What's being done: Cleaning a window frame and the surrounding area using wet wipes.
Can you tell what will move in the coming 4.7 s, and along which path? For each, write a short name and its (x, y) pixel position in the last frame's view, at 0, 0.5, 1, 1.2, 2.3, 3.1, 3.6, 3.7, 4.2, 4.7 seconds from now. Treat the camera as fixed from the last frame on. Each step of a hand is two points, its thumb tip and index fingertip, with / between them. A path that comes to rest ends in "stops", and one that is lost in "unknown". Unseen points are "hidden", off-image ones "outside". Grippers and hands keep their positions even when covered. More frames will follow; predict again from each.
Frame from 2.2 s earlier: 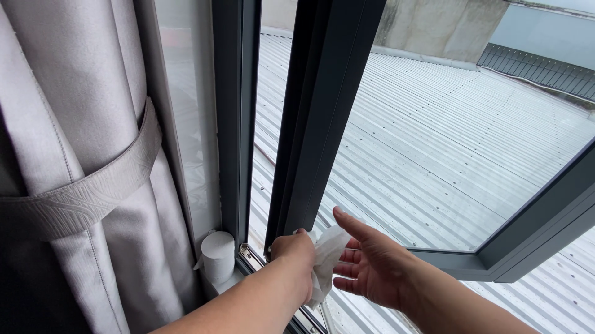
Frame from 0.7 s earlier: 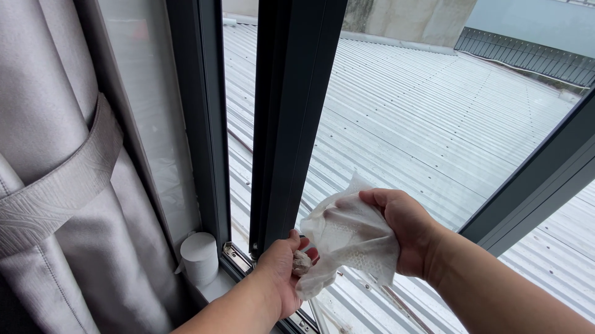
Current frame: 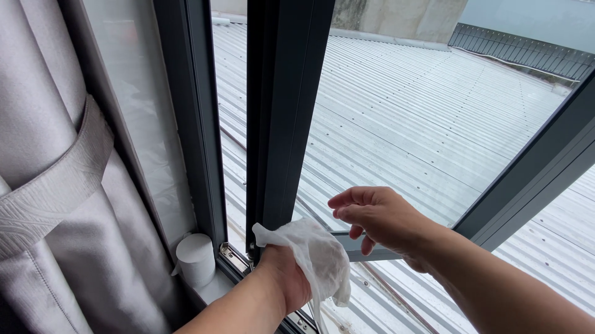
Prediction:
white wet wipe: (318, 255) (323, 272) (363, 290) (354, 279) (447, 236) (446, 234) (316, 239) (294, 247) (244, 303) (233, 299)
left hand: (296, 222)/(327, 233) (330, 229)/(358, 246) (347, 226)/(358, 236) (335, 252)/(344, 250) (349, 254)/(348, 261) (324, 257)/(326, 261) (280, 279)/(285, 281) (268, 279)/(273, 285) (225, 284)/(235, 294) (224, 285)/(227, 282)
right hand: (332, 208)/(333, 207) (317, 245)/(326, 247) (341, 257)/(337, 244) (336, 251)/(340, 232) (443, 238)/(447, 243) (453, 240)/(454, 241) (324, 239)/(322, 241) (299, 240)/(296, 241) (238, 296)/(239, 289) (253, 310)/(239, 288)

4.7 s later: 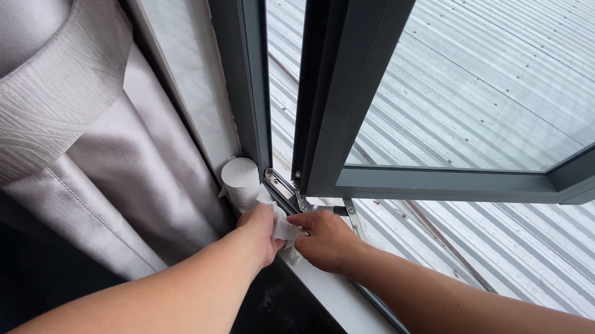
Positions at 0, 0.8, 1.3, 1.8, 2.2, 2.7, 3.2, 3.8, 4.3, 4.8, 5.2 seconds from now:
white wet wipe: (284, 228) (274, 206) hidden hidden hidden hidden hidden hidden hidden hidden hidden
left hand: (274, 213)/(275, 210) (350, 230)/(321, 209) outside outside outside outside outside outside outside outside outside
right hand: (306, 243)/(290, 219) (415, 278)/(402, 258) outside outside outside outside outside outside outside outside outside

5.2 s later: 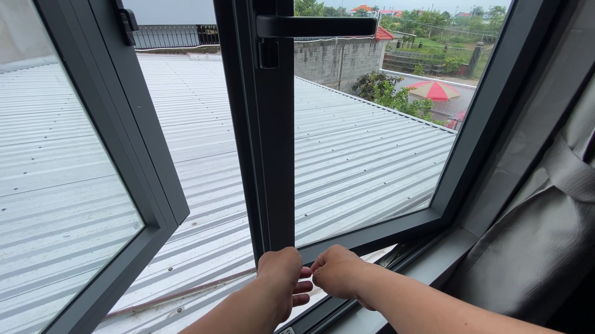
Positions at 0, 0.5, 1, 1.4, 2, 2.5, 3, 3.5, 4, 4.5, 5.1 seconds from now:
left hand: (293, 263)/(295, 265) (280, 255)/(285, 259) (280, 259)/(285, 263) (285, 260)/(291, 266) (291, 263)/(293, 266) (289, 249)/(292, 254) (323, 246)/(322, 245) (332, 254)/(327, 253) (382, 264)/(383, 269) (369, 260)/(373, 267) (314, 260)/(317, 264)
right hand: (318, 278)/(311, 279) (301, 265)/(300, 269) (300, 276)/(294, 280) (305, 273)/(301, 279) (311, 278)/(304, 282) (367, 212)/(355, 211) (375, 221)/(374, 219) (381, 241)/(369, 234) (485, 259)/(478, 255) (466, 266)/(458, 263) (364, 251)/(362, 254)

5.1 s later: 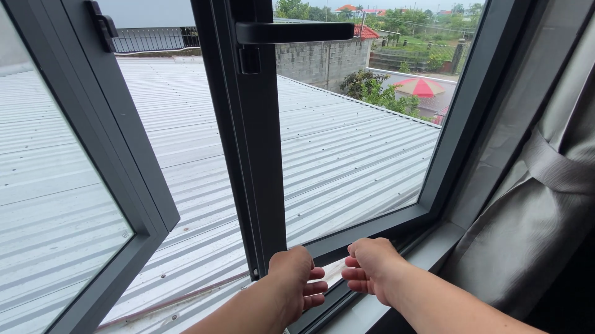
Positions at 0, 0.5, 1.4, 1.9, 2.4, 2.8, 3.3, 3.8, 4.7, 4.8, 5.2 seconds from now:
left hand: (304, 263)/(307, 267) (279, 267)/(287, 269) (285, 273)/(286, 273) (288, 276)/(288, 279) (298, 280)/(300, 278) (295, 277)/(295, 278) (305, 284)/(305, 280) (297, 282)/(299, 283) (280, 281)/(282, 281) (284, 281)/(286, 281) (291, 245)/(309, 257)
right hand: (353, 251)/(351, 254) (323, 252)/(321, 257) (335, 255)/(330, 254) (341, 254)/(338, 255) (346, 256)/(343, 262) (343, 260)/(341, 266) (352, 263)/(348, 269) (342, 266)/(340, 274) (321, 259)/(319, 262) (324, 260)/(321, 263) (330, 229)/(331, 260)

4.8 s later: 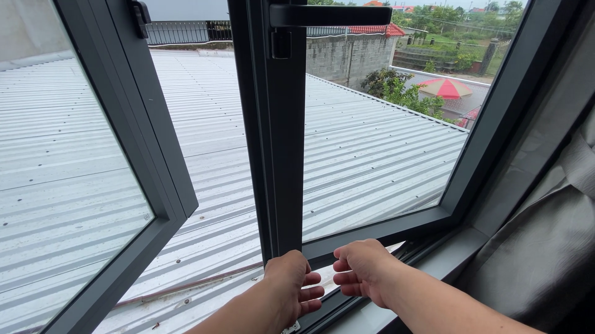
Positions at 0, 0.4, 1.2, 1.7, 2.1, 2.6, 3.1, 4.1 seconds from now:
left hand: (300, 270)/(302, 271) (309, 235)/(326, 248) (308, 249)/(320, 246) (332, 253)/(340, 253) (351, 254)/(360, 255) (348, 258)/(357, 258) (341, 256)/(352, 257) (274, 263)/(283, 261)
right hand: (342, 253)/(338, 256) (349, 222)/(349, 253) (350, 258)/(340, 258) (378, 263)/(366, 259) (397, 268)/(384, 259) (395, 266)/(383, 259) (391, 254)/(388, 258) (324, 285)/(332, 289)

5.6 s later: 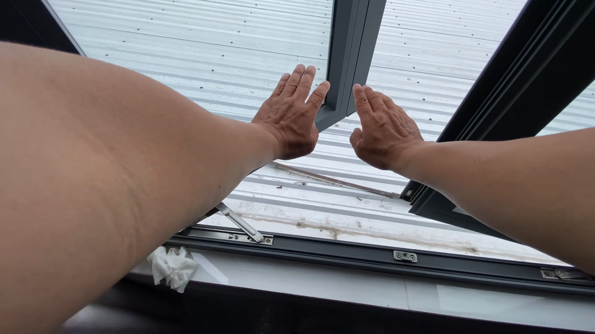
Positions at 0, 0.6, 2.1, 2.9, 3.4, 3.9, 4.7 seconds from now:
left hand: (306, 121)/(323, 83) (277, 68)/outside (407, 117)/(439, 63) (420, 121)/(452, 55) (426, 126)/(454, 61) (428, 141)/(450, 77) (458, 183)/(460, 165)
right hand: (358, 132)/(360, 88) (336, 65)/outside (457, 145)/(444, 96) (478, 163)/(457, 143) (479, 184)/(449, 182) (482, 183)/(449, 182) (480, 191)/(456, 194)

